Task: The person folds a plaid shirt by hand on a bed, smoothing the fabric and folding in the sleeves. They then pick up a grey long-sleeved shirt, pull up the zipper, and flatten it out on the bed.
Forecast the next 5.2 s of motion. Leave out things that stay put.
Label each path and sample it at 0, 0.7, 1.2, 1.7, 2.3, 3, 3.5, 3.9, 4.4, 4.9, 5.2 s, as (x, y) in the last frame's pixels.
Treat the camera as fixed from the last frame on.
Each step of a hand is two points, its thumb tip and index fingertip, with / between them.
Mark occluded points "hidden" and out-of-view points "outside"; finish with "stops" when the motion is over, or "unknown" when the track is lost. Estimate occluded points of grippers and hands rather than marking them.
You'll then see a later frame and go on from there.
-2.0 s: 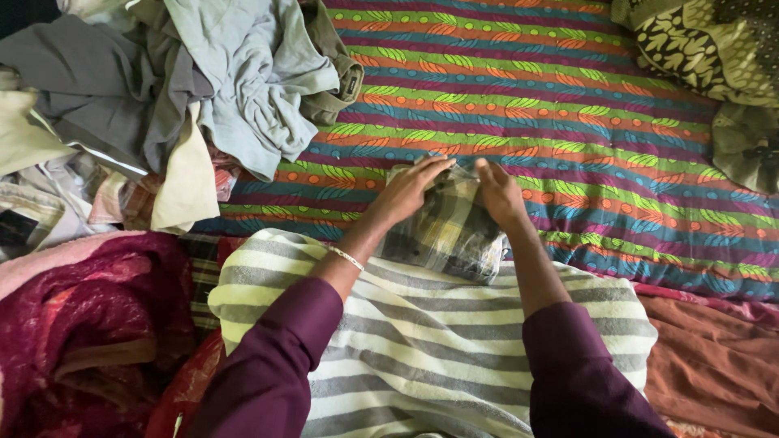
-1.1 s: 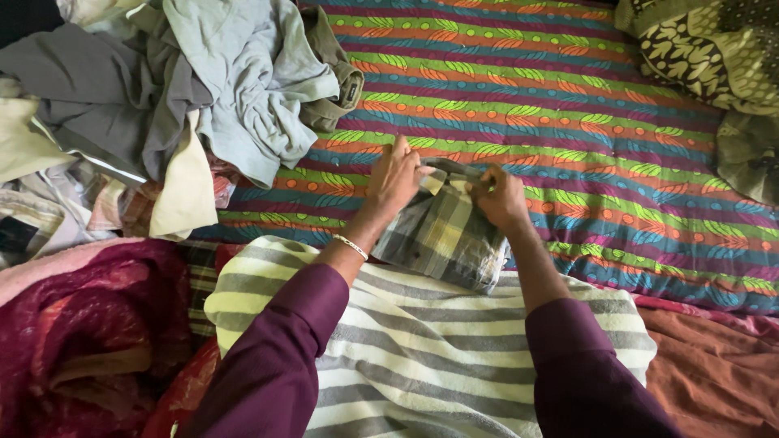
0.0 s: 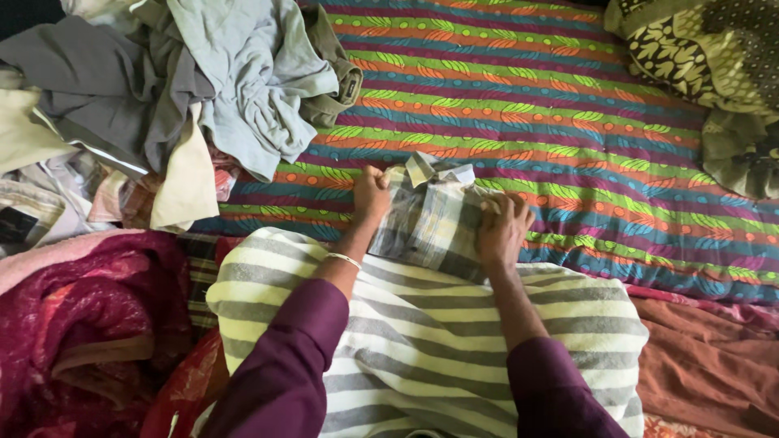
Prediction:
grey and yellow plaid shirt: (433, 224) (436, 223) (445, 226) (444, 228) (457, 200) (704, 270) outside (765, 414) (778, 407) (774, 418) (774, 418)
left hand: (387, 176)/(381, 177) (462, 231)/(459, 192) (447, 221)/(447, 188) (408, 198)/(371, 177) (441, 180)/(419, 129) (751, 256)/(773, 190) outside outside outside (712, 202)/(710, 201) (531, 136)/(530, 136)
right hand: (485, 207)/(497, 195) (506, 204)/(499, 192) (453, 222)/(480, 197) (499, 219)/(536, 213) (515, 198)/(511, 190) outside outside outside outside outside (637, 203)/(653, 191)

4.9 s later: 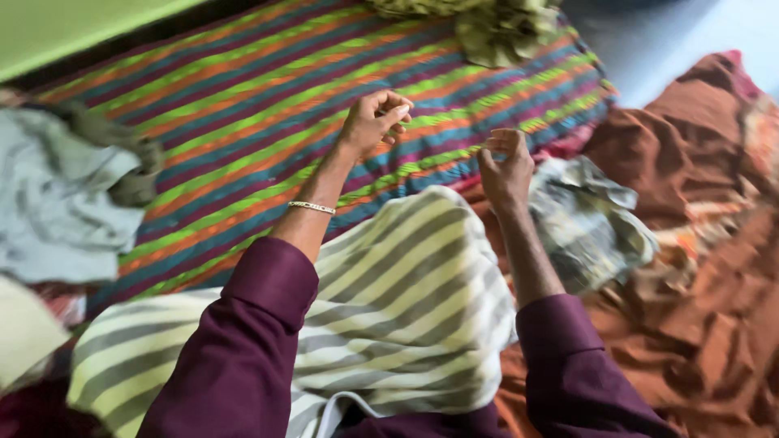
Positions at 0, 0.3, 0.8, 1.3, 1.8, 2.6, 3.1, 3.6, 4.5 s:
light grey long-sleeved zip shirt: (55, 195) (55, 195) (55, 195) (55, 195) (9, 204) outside (1, 198) (100, 146) (224, 173)
left hand: (403, 107)/(407, 107) (236, 134)/(242, 133) (9, 270)/(22, 266) outside outside (15, 277)/outside (4, 194)/outside (55, 222)/outside (200, 187)/(187, 147)
right hand: (485, 148)/(497, 134) (349, 139)/(354, 124) (145, 218)/(147, 209) (29, 316)/(29, 295) outside outside (46, 275)/(26, 203) (33, 133)/(45, 109) (164, 128)/(175, 132)

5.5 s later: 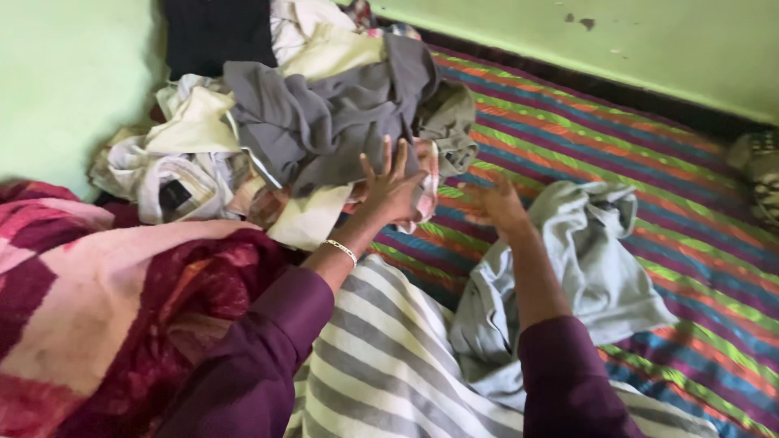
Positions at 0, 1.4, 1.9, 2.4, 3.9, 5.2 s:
dark grey garment with white trim: (331, 116) (304, 62) (195, 86) (234, 90) stops
pink and white checked garment: (408, 185) (237, 118) (147, 139) (139, 157) stops
olive green garment: (450, 128) (450, 128) (450, 128) (450, 128) (427, 142) (199, 170)
blue, red and white plaid shirt: hidden hidden (339, 75) (339, 75) (339, 75) (327, 128)
left hand: (416, 222)/(425, 176) (195, 90)/(152, 53) (84, 128)/(15, 96) (297, 130)/(299, 106) (410, 178)/(409, 168) (164, 122)/(94, 82)
right hand: (478, 191)/(485, 171) (274, 130)/(328, 65) (218, 165)/(225, 80) (321, 153)/(330, 99) (459, 162)/(472, 160) (254, 176)/(261, 147)

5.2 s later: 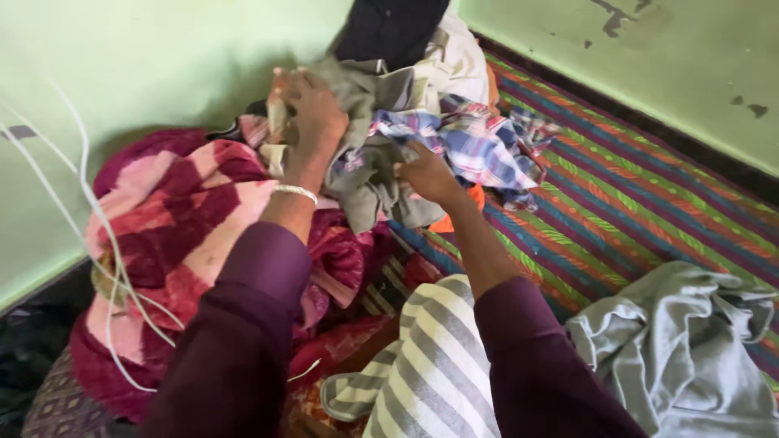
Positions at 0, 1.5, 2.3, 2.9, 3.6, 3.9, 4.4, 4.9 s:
light grey long-sleeved zip shirt: (676, 353) (672, 347) (645, 365) (662, 363) (671, 354) (668, 360) (667, 360) (659, 363)
olive green garment: (359, 152) (401, 173) stops
blue, red and white plaid shirt: (475, 144) (509, 149) stops
left hand: (341, 108)/(308, 66) (607, 314)/(638, 276) (652, 313)/(619, 314) (667, 282)/(676, 284) (682, 267)/(668, 271) (671, 352)/(676, 306) (617, 312)/(642, 307) (633, 329)/(628, 315)
right hand: (398, 169)/(408, 146) (632, 331)/(636, 321) (673, 353)/(694, 344) (708, 324)/outside (739, 310)/(729, 309) (710, 322)/(711, 313) (760, 369)/(745, 332) (678, 345)/(732, 353)

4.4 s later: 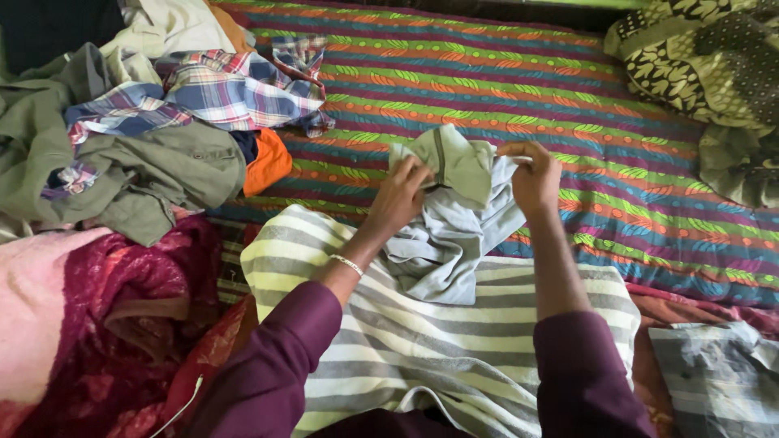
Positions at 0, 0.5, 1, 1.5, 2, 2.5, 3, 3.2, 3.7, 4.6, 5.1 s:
light grey long-sleeved zip shirt: (454, 209) (455, 213) (460, 220) (459, 201) (474, 206) (452, 239) (449, 250) (443, 251) (440, 252) (436, 258) (434, 259)
left hand: (418, 190)/(430, 174) (435, 196)/(427, 187) (448, 210)/(458, 167) (442, 133)/(428, 154) (418, 115)/(443, 135) (431, 141)/(437, 137) (423, 165)/(427, 157) (417, 169)/(410, 142) (430, 183)/(420, 177) (425, 183)/(418, 178) (435, 178)/(421, 180)
right hand: (520, 172)/(500, 151) (472, 187)/(505, 170) (473, 191)/(467, 179) (410, 220)/(450, 188) (507, 178)/(496, 172) (543, 146)/(530, 130) (488, 168)/(499, 156) (446, 187)/(451, 181) (435, 189)/(443, 181) (428, 187)/(439, 183) (429, 189)/(430, 185)

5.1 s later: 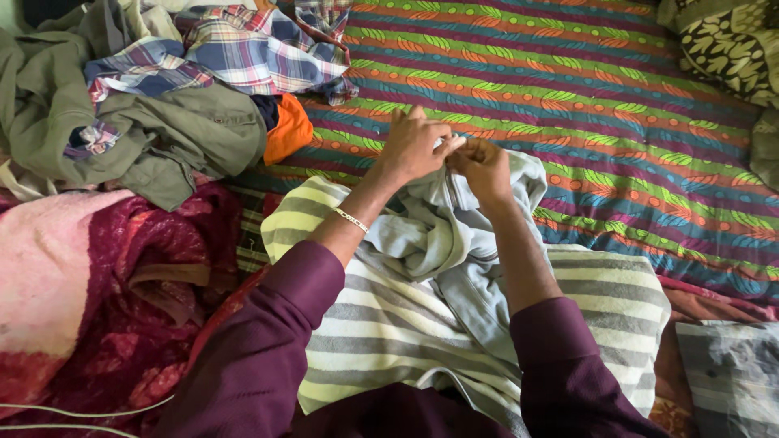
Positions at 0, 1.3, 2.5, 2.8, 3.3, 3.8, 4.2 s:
light grey long-sleeved zip shirt: (453, 229) (452, 232) (451, 200) (445, 203) (463, 195) (455, 204) (459, 201)
left hand: (461, 144)/(445, 145) (468, 171)/(470, 155) (498, 149)/(498, 126) (482, 162)/(484, 142) (472, 157)/(481, 140) (470, 177)/(490, 159) (466, 129)/(483, 145)
right hand: (453, 156)/(454, 151) (478, 178)/(484, 165) (510, 154)/(519, 137) (496, 170)/(515, 142) (544, 166)/(562, 127) (470, 160)/(483, 144) (474, 162)/(486, 157)

